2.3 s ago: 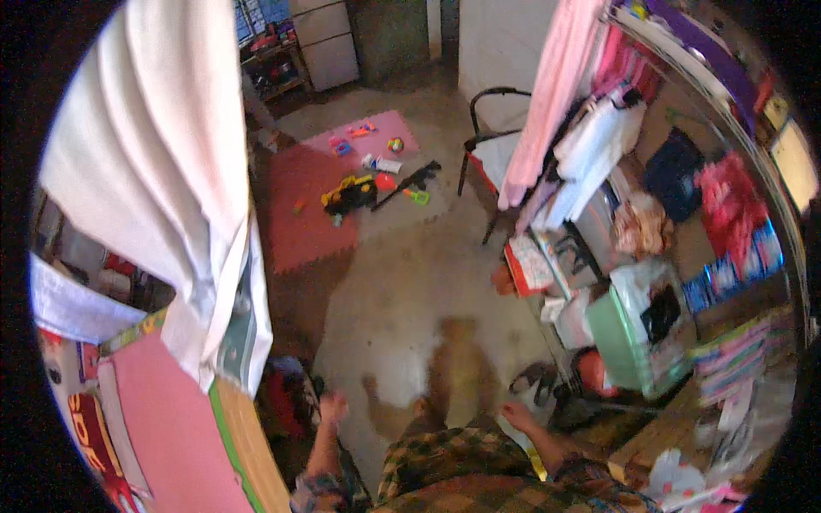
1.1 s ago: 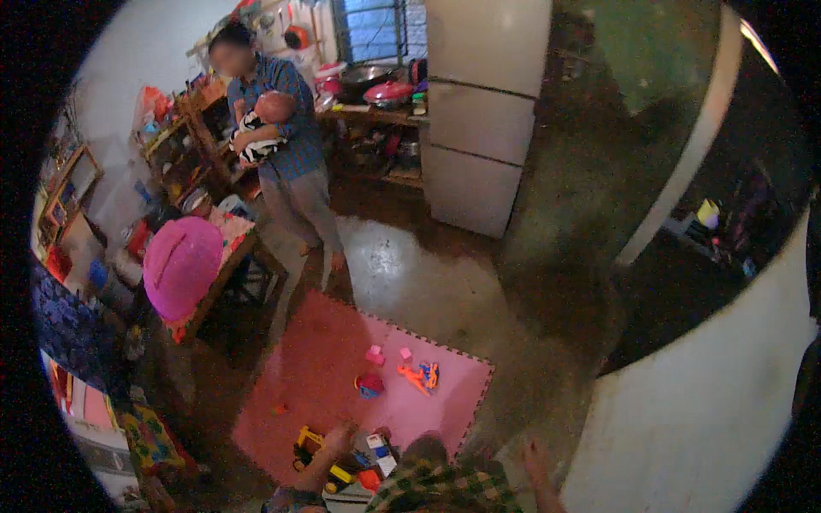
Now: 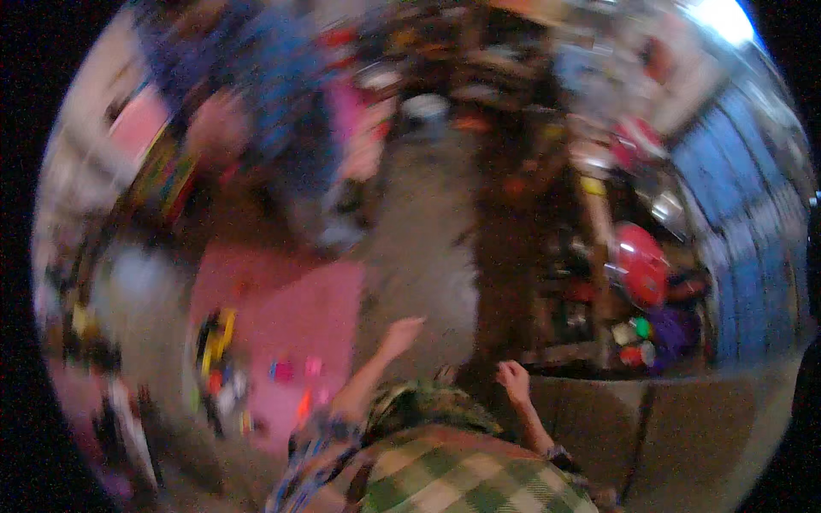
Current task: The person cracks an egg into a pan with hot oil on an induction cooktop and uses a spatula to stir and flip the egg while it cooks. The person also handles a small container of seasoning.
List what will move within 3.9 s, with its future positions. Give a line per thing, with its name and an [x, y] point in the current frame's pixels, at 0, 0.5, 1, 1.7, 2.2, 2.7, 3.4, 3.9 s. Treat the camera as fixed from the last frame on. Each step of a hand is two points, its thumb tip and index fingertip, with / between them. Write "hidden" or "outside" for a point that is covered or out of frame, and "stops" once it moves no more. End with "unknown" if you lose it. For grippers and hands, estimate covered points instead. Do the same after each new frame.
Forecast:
left hand: [420, 326]/[421, 327] [394, 250]/[388, 261] [514, 127]/[509, 135] [541, 114]/[535, 120] [544, 121]/[537, 127] [547, 123]/[540, 129] [592, 150]/[594, 150] [594, 170]/[596, 170]
right hand: [502, 365]/[500, 368] [513, 246]/[511, 248] [600, 204]/[614, 208] [607, 206]/[620, 222] [609, 206]/[618, 225] [590, 170]/[589, 177] [579, 150]/[580, 151] [575, 156]/[577, 157]

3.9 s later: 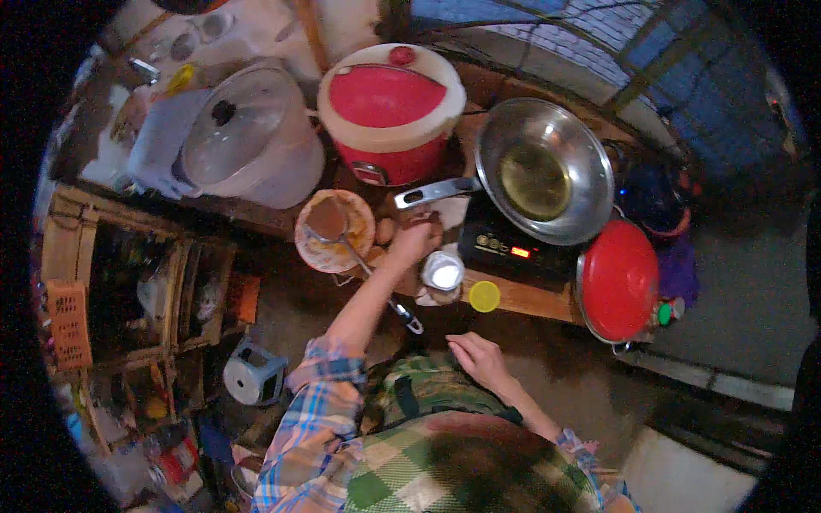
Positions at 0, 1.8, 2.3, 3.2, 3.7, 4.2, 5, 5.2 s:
light brown egg: [432, 226] [308, 252] [308, 246] [310, 240] [289, 257] [299, 262] [364, 247] [377, 245]
metal spatula with black and silver handle: [362, 263] [372, 253] [361, 256] [360, 245] [353, 244] [366, 268] stops
left hand: [434, 245]/[430, 232] [306, 251]/[315, 248] [308, 242]/[316, 239] [313, 242]/[314, 234] [291, 260]/[290, 249] [291, 266]/[295, 256] [342, 253]/[345, 242] [351, 250]/[354, 241]
right hand: [453, 347]/[452, 338] [415, 296]/[417, 277] [409, 298]/[408, 277] [406, 288]/[405, 267] [407, 293]/[385, 265] [388, 301]/[377, 279] [491, 347]/[490, 340] [494, 344]/[493, 337]

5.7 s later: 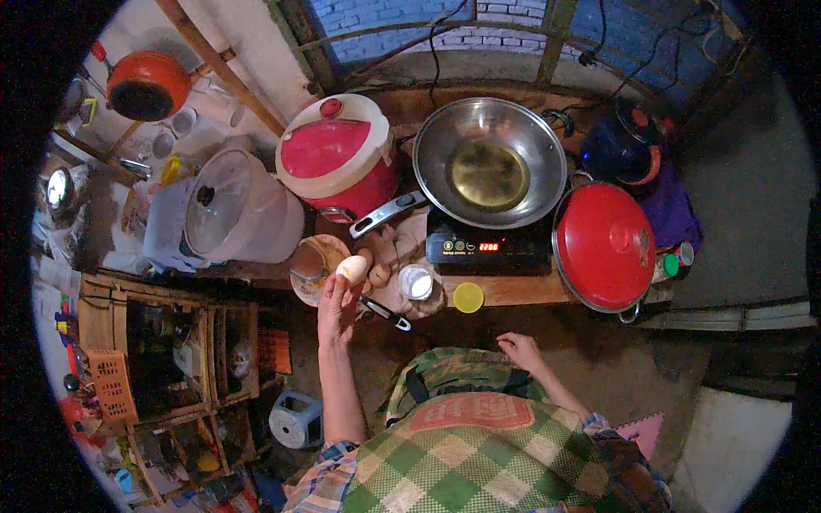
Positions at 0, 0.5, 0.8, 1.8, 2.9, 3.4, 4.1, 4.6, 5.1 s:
light brown egg: [351, 269] [356, 265] [348, 262] [324, 269] [316, 255] [306, 263] [316, 265] stops
left hand: [338, 277]/[343, 271] [341, 270]/[351, 264] [328, 263]/[346, 261] [308, 270]/[325, 268] [298, 260]/[312, 257] [294, 267]/[307, 265] [300, 269]/[313, 267] stops
right hand: [500, 343]/[499, 338] [509, 349]/[509, 347] [522, 356]/[521, 359] [525, 362]/[523, 361] [517, 360]/[515, 361] [514, 361]/[511, 361] [516, 360]/[515, 362] [513, 368]/[513, 371] [512, 369]/[518, 380]

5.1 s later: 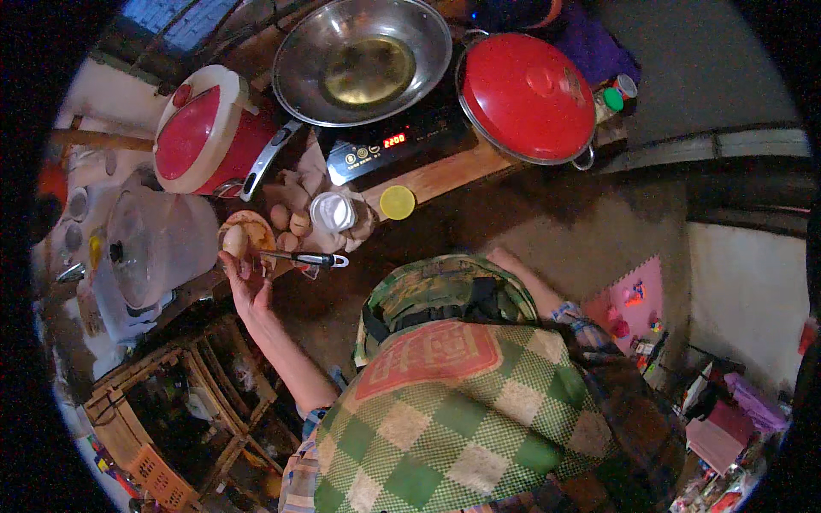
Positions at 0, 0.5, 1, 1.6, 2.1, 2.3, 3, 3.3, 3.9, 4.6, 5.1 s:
light brown egg: [235, 241] [230, 259] [244, 202] [273, 203] [268, 215] [274, 203] [265, 209] [267, 208] [259, 214] [219, 253] [217, 260]
left hand: [221, 255]/[235, 246] [219, 236]/[236, 227] [230, 212]/[249, 209] [251, 215]/[274, 208] [249, 224]/[271, 215] [253, 215]/[275, 208] [246, 215]/[270, 207] [249, 218]/[268, 210] [243, 225]/[260, 216] [203, 265]/[224, 256] [202, 272]/[221, 263]
right hand: [486, 258]/[496, 267] [479, 255]/[484, 260] [487, 273]/[487, 274] [510, 275]/[505, 273] [502, 266]/[498, 267] [507, 267]/[505, 266] [503, 257]/[499, 260] [513, 253]/[509, 260] [510, 248]/[505, 253] [505, 246]/[499, 249] [506, 241]/[501, 246]

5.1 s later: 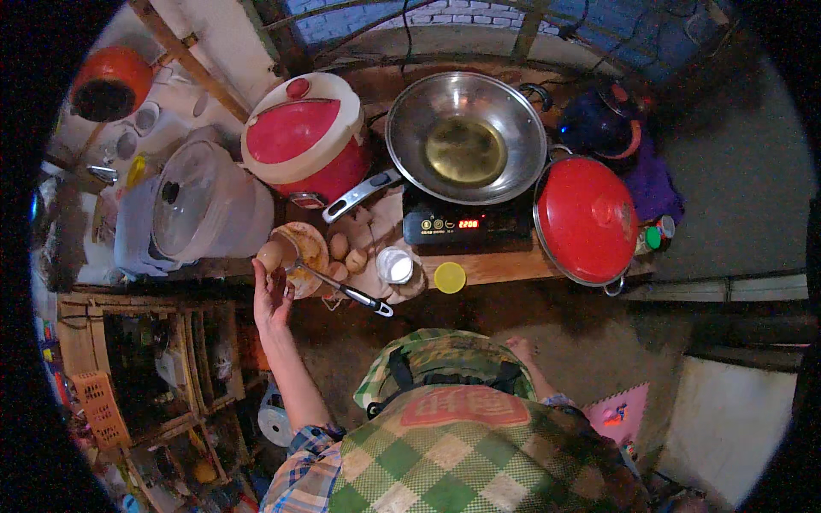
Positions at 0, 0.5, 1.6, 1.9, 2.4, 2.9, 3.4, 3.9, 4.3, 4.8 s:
light brown egg: [269, 256] [270, 258] hidden hidden hidden [277, 251] [287, 246] [292, 246] [288, 252] [286, 256]
left hand: [252, 261]/[270, 261] [252, 266]/[270, 265] [358, 222]/[340, 206] [358, 217]/[343, 204] [336, 217]/[326, 210] [259, 257]/[274, 255] [269, 252]/[280, 253] [273, 252]/[288, 253] [273, 257]/[286, 255] [270, 260]/[281, 258]
right hand: [520, 339]/[514, 342] [503, 340]/[499, 344] [514, 338]/[506, 341] [504, 332]/[495, 333] [486, 331]/[489, 336] [496, 344]/[497, 349] [516, 343]/[509, 346] [517, 341]/[512, 346] stops

